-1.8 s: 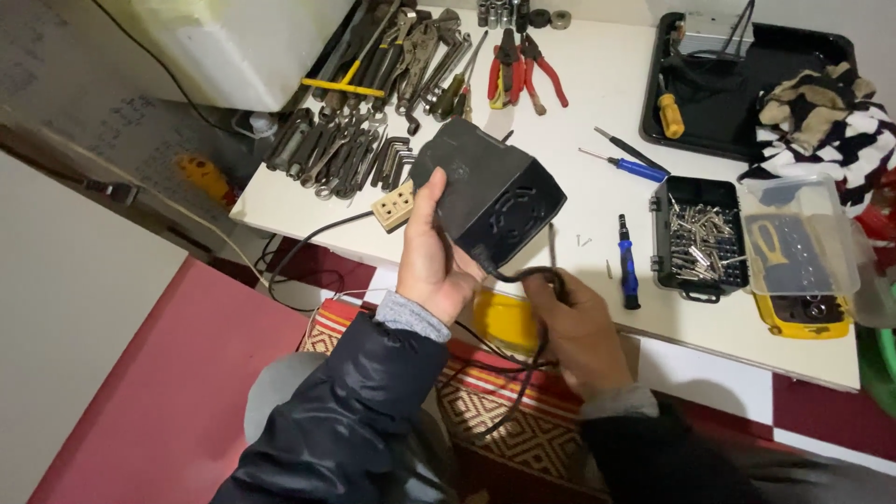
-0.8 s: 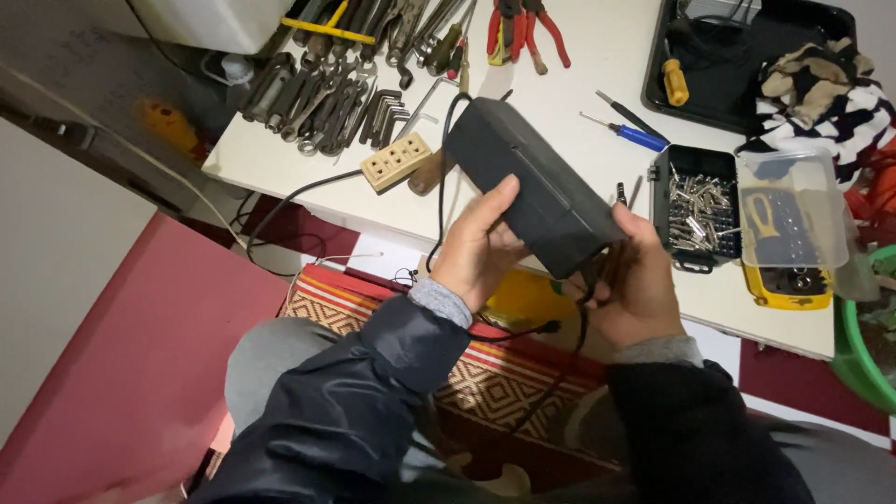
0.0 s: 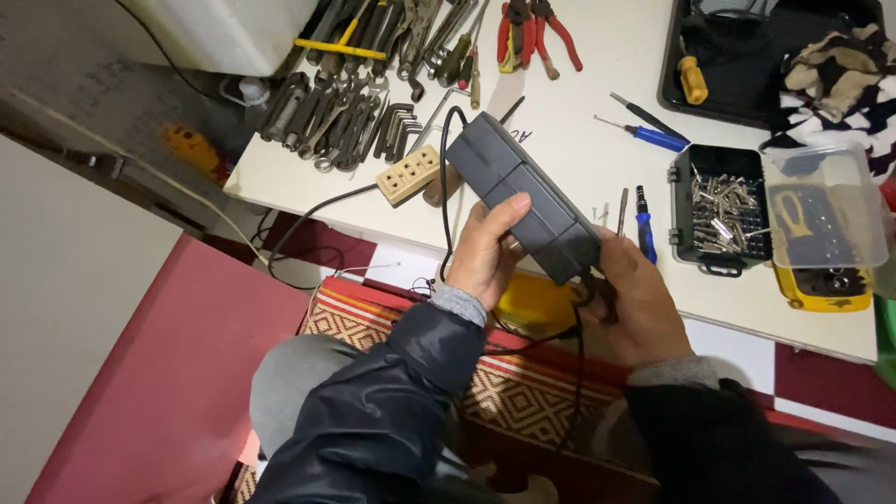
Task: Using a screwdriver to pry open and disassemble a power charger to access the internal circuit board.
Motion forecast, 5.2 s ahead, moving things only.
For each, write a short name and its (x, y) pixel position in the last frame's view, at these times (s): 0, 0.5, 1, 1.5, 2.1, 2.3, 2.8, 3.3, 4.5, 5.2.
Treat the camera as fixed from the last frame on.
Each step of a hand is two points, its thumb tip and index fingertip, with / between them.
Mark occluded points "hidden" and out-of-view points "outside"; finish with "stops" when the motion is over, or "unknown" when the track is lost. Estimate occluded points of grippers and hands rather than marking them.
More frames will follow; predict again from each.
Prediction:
black power charger body with circuit board: (526, 197) (539, 200) (541, 201) (551, 194) (536, 198) (549, 206) (541, 215) (542, 224) (547, 237) (551, 240)
small orange-handled flat screwdriver: (617, 241) (626, 244) (635, 240) (647, 235) (615, 249) (615, 256) (592, 264) (599, 254) (633, 228) (632, 231)
left hand: (530, 194)/(513, 190) (555, 214)/(520, 192) (556, 212)/(523, 187) (557, 186)/(538, 182) (502, 206)/(516, 200) (535, 201)/(522, 195) (546, 237)/(513, 200) (544, 255)/(514, 198) (565, 268)/(517, 186) (569, 271)/(522, 185)
right hand: (620, 236)/(579, 234) (606, 248)/(593, 231) (602, 257)/(599, 232) (573, 255)/(614, 230) (548, 287)/(581, 264) (541, 293)/(585, 268) (528, 302)/(581, 255) (570, 265)/(570, 254) (638, 234)/(617, 218) (635, 236)/(620, 230)

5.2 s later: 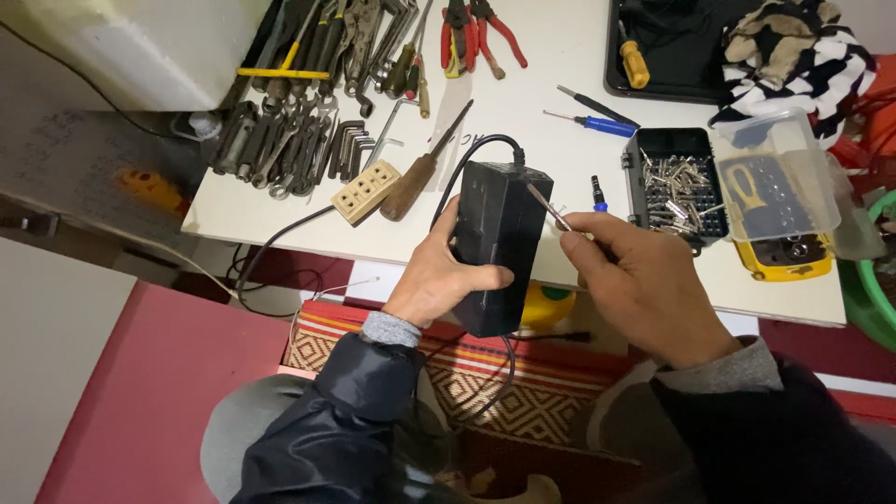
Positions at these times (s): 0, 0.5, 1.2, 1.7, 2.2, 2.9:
black power charger body with circuit board: (498, 245) (500, 249) (505, 249) (510, 250) (508, 248) (515, 181)
small orange-handled flat screwdriver: (568, 230) (569, 236) (572, 230) (580, 228) (591, 229) (577, 215)
left hand: (517, 276)/(466, 193) (512, 277)/(464, 192) (523, 268)/(495, 207) (522, 268)/(500, 216) (527, 266)/(503, 206) (542, 193)/(477, 148)
right hand: (570, 236)/(558, 230) (579, 242)/(560, 238) (581, 233)/(564, 226) (586, 235)/(572, 232) (593, 236)/(576, 230) (571, 216)/(568, 219)

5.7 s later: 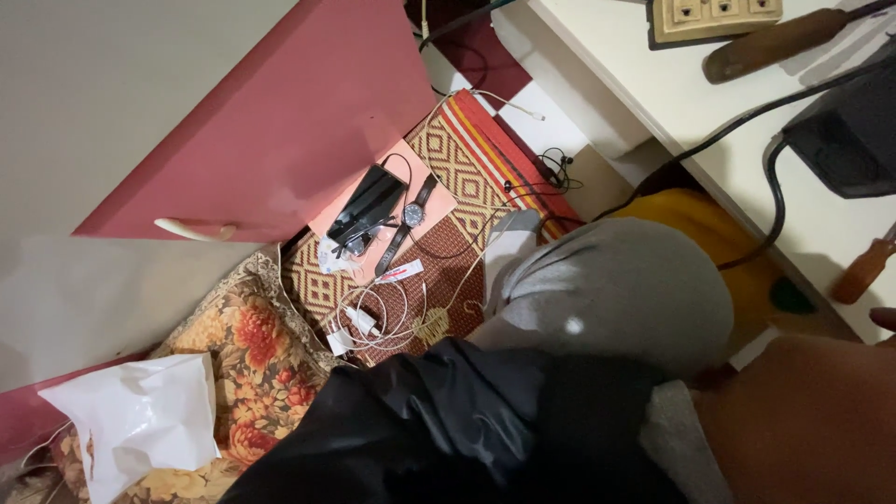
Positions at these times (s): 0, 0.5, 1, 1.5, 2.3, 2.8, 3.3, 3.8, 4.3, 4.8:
black power charger body with circuit board: (854, 137) (854, 137) (854, 137) (854, 137) (890, 121) (841, 167) (827, 185) (811, 186) (782, 194) (774, 197)
small orange-handled flat screwdriver: (874, 258) (874, 258) (874, 258) (874, 258) outside outside outside outside outside outside

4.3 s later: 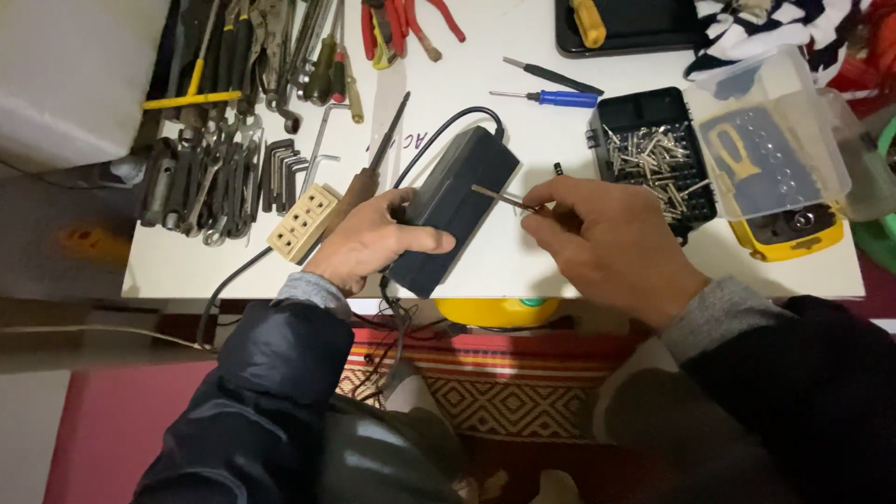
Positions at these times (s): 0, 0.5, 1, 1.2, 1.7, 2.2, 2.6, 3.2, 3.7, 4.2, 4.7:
black power charger body with circuit board: (451, 209) (452, 213) (455, 214) (456, 214) (457, 217) (468, 210) (477, 205) (449, 222) stops
small orange-handled flat screwdriver: (535, 209) (552, 199) (536, 212) (562, 192) (565, 184) (572, 194) (577, 198) (565, 217) (565, 221) (553, 219) (547, 219)
left hand: (460, 240)/(420, 196) (451, 247)/(422, 201) (452, 247)/(424, 201) (454, 248)/(425, 201) (460, 254)/(431, 201) (484, 237)/(436, 175) (501, 217)/(442, 156) (481, 230)/(447, 163) stops
right hand: (539, 218)/(524, 205) (553, 208)/(542, 196) (535, 224)/(530, 216) (557, 198)/(554, 191) (567, 192)/(557, 182) (569, 204)/(566, 193) (574, 203)/(569, 190) (564, 227)/(556, 215) (564, 230)/(557, 224) (555, 240)/(551, 232) (556, 248)/(546, 231)

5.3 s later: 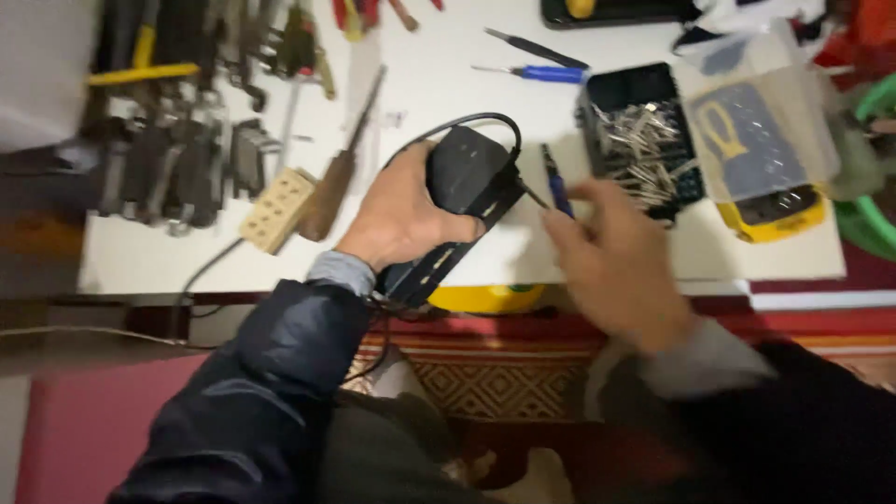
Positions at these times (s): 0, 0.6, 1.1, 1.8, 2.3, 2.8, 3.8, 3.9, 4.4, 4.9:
black power charger body with circuit board: (454, 220) (454, 213) (457, 214) (467, 222) (458, 212) (454, 198) (466, 188) (466, 188) (479, 194) (481, 190)
black plastic charger cover: hidden hidden hidden (443, 207) (427, 198) (424, 193) (421, 185) (410, 187) (386, 190) (348, 190)
small orange-handled flat screwdriver: (546, 209) (518, 216) (520, 223) (535, 241) stops
left hand: (477, 231)/(446, 161) (477, 215)/(420, 142) (482, 206)/(421, 155) (475, 202)/(435, 171) (468, 187)/(429, 169) (451, 165)/(432, 183) (459, 213)/(416, 173) (443, 209)/(414, 174) (398, 186)/(417, 191) (318, 205)/(343, 204)
right hand: (551, 214)/(564, 206) (507, 256)/(524, 223) (469, 234)/(508, 199) (452, 240)/(479, 207) (441, 245)/(482, 202) (416, 251)/(454, 172) (442, 240)/(482, 160) (462, 233)/(492, 163) (504, 222)/(506, 170) (516, 223)/(511, 164)

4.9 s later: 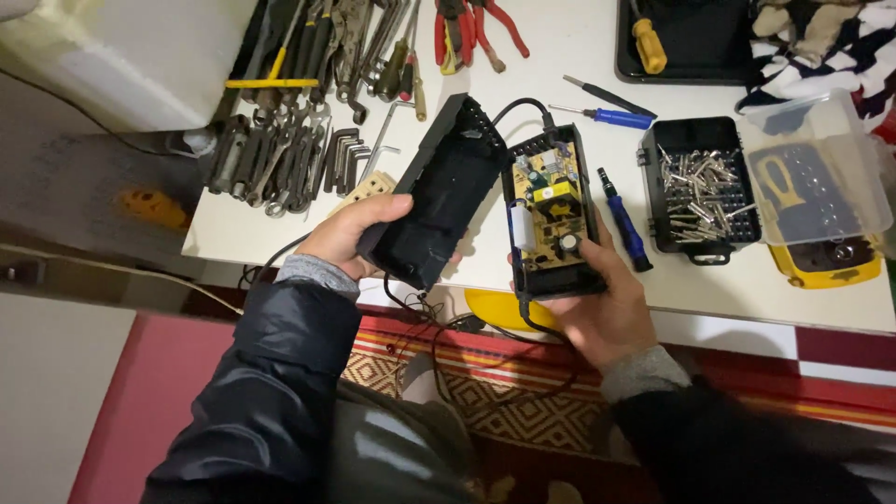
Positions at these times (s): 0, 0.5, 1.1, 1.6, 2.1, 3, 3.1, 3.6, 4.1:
black power charger body with circuit board: (552, 210) (548, 214) (556, 213) (552, 222) (548, 223) (504, 211) (501, 209) (483, 213) (483, 209)
black plastic charger cover: (437, 192) (429, 166) (439, 148) (425, 82) (446, 54) (503, 86) (498, 86) (472, 102) (472, 102)
left hand: (404, 202)/(419, 207) (394, 206)/(415, 180) (406, 162)/(424, 164) (408, 108)/(414, 97) (461, 82)/(429, 37) (496, 102)/(482, 86) (486, 106)/(470, 96) (422, 221)/(414, 210) (420, 194)/(413, 190)
right hand: (582, 243)/(581, 192) (586, 227)/(563, 213) (591, 241)/(585, 195) (595, 235)/(563, 220) (594, 252)/(546, 227) (530, 234)/(526, 225) (527, 234)/(529, 224) (501, 238)/(527, 227) (482, 278)/(527, 229)

